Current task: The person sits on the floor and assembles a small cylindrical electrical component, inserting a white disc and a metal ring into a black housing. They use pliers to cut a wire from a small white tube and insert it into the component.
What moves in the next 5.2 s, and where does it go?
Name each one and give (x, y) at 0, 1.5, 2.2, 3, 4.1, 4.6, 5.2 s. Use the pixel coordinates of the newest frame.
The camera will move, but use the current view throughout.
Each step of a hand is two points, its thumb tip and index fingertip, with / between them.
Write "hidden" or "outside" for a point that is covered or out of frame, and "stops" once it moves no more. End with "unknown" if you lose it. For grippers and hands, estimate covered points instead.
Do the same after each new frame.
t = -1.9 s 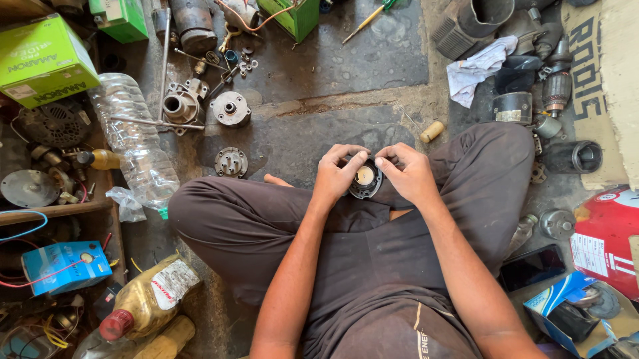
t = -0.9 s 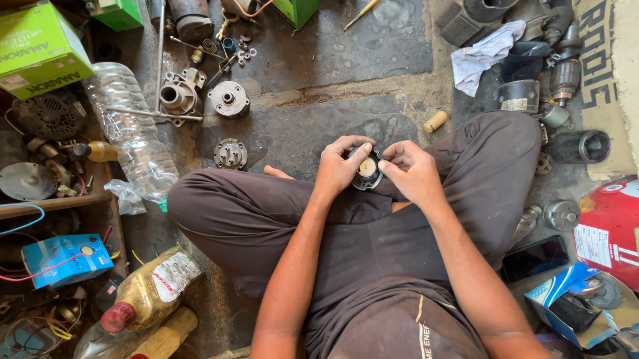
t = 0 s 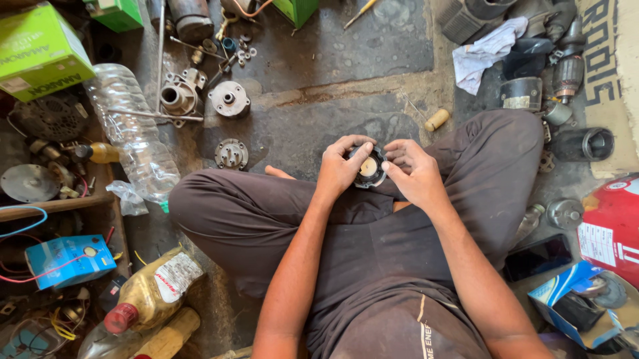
left hand: (369, 145)/(371, 142) (376, 146)/(375, 145) (378, 147)/(375, 142) (377, 145)/(374, 142) (366, 187)/(365, 177) stops
right hand: (384, 164)/(388, 148) (386, 161)/(387, 152) (387, 160)/(389, 152) (389, 170)/(390, 152) (388, 168)/(384, 159) (385, 171)/(384, 159) (378, 179)/(383, 157)

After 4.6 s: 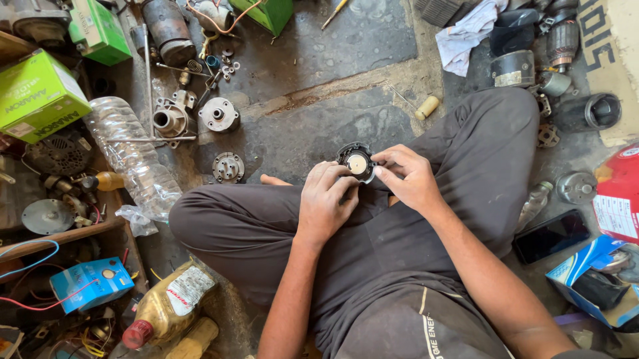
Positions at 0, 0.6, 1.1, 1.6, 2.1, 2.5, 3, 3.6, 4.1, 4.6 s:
left hand: (356, 189)/(354, 180) (360, 189)/(357, 178) (359, 188)/(360, 179) (360, 189)/(358, 179) (374, 179)/(351, 145) (382, 176)/(353, 135) (378, 179)/(344, 134) (373, 172)/(374, 148) (376, 173)/(380, 152) (375, 174)/(378, 151)
right hand: (377, 170)/(374, 158) (369, 180)/(373, 156) (498, 179)/(514, 173) (582, 248)/(635, 261) (524, 232)/(580, 253) (521, 227)/(570, 250) (524, 226)/(578, 252) (522, 224)/(580, 247) (522, 226)/(569, 246) (543, 237)/(550, 229)

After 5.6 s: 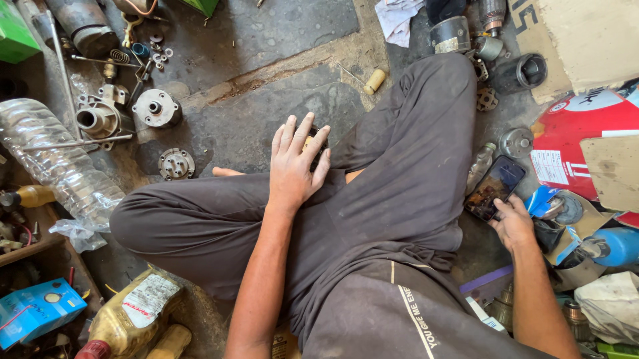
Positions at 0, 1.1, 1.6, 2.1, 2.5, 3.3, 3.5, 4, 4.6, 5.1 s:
left hand: (327, 152)/(326, 128) (332, 158)/(322, 124) (334, 160)/(323, 125) (334, 162)/(323, 125) (334, 162)/(323, 126) (334, 159)/(312, 125) stops
right hand: (497, 199)/(498, 188) (514, 195)/(517, 165) (522, 191)/(514, 176) (516, 192)/(517, 172) (522, 194)/(518, 180) (517, 198)/(505, 185) (523, 202)/(510, 193) (520, 202)/(508, 192) (512, 211)/(510, 202) (509, 212)/(508, 199)

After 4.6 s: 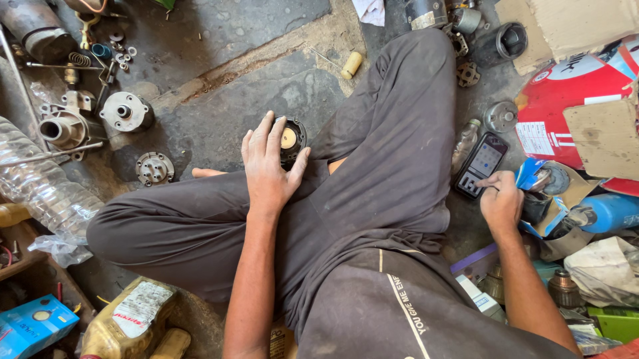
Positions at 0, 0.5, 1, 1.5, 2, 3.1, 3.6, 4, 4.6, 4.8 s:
black cylindrical housing with white disc: (290, 139) (289, 139) (289, 139) (290, 138) (288, 138) (279, 144) (280, 143) (279, 137) (276, 133) (274, 136)
left hand: (307, 150)/(281, 118) (307, 150)/(283, 119) (306, 151)/(281, 117) (308, 151)/(282, 118) (309, 152)/(273, 116) (269, 166)/(258, 152) (286, 169)/(280, 158) (286, 162)/(278, 152) (282, 155)/(274, 149) (283, 155)/(274, 149)
right hand: (496, 188)/(494, 179) (494, 189)/(492, 177) (506, 186)/(509, 173) (500, 182)/(504, 168) (505, 184)/(510, 167) (309, 170)/(306, 160) (298, 165)/(292, 154) (298, 155)/(295, 147) stops

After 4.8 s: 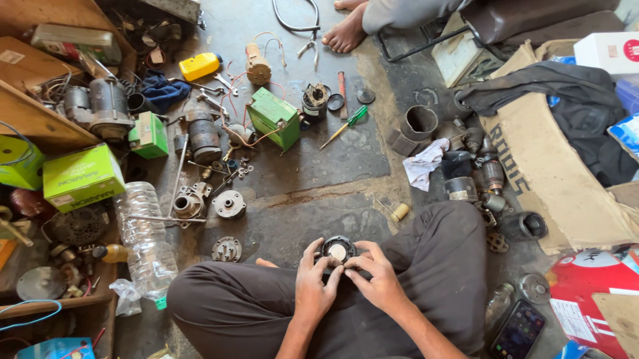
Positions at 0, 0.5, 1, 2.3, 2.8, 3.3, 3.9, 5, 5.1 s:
left hand: (341, 268)/(336, 263) (342, 276)/(336, 263) (340, 278)/(334, 264) (343, 278)/(337, 266) (344, 279)/(339, 266) (346, 279)/(343, 267) (345, 276)/(343, 267) (342, 276)/(338, 264) (328, 268)/(323, 260)
right hand: (351, 274)/(350, 265) (350, 270)/(349, 261) (351, 272)/(350, 262) (352, 274)/(352, 266) (353, 273)/(351, 266) (352, 271)/(353, 265) (352, 272)/(362, 238) (358, 265)/(358, 245) (361, 261)/(361, 246)

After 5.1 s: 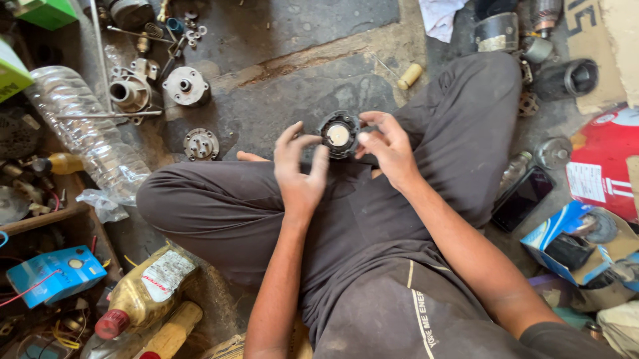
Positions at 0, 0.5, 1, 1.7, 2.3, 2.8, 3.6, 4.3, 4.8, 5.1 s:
black cylindrical housing with white disc: (338, 135) (330, 137) (330, 138) (330, 138) (330, 139) (341, 139) (318, 133) (339, 132) stops
small white tube: hidden hidden hidden hidden hidden hidden outside outside (71, 210) (258, 108)
left hand: (322, 150)/(314, 141) (331, 150)/(304, 125) (322, 139)/(311, 143) (318, 139)/(309, 141) (317, 141)/(313, 145) (318, 143)/(315, 146) (7, 244)/(27, 235) outside (107, 193)/(68, 205) (273, 109)/(260, 91)
right hand: (363, 137)/(363, 118) (363, 132)/(363, 124) (361, 134)/(361, 127) (359, 134)/(360, 124) (362, 129)/(360, 125) (358, 131)/(357, 128) (367, 82)/(360, 93) (386, 101)/(376, 106) (381, 103)/(375, 100) (384, 108)/(380, 103)

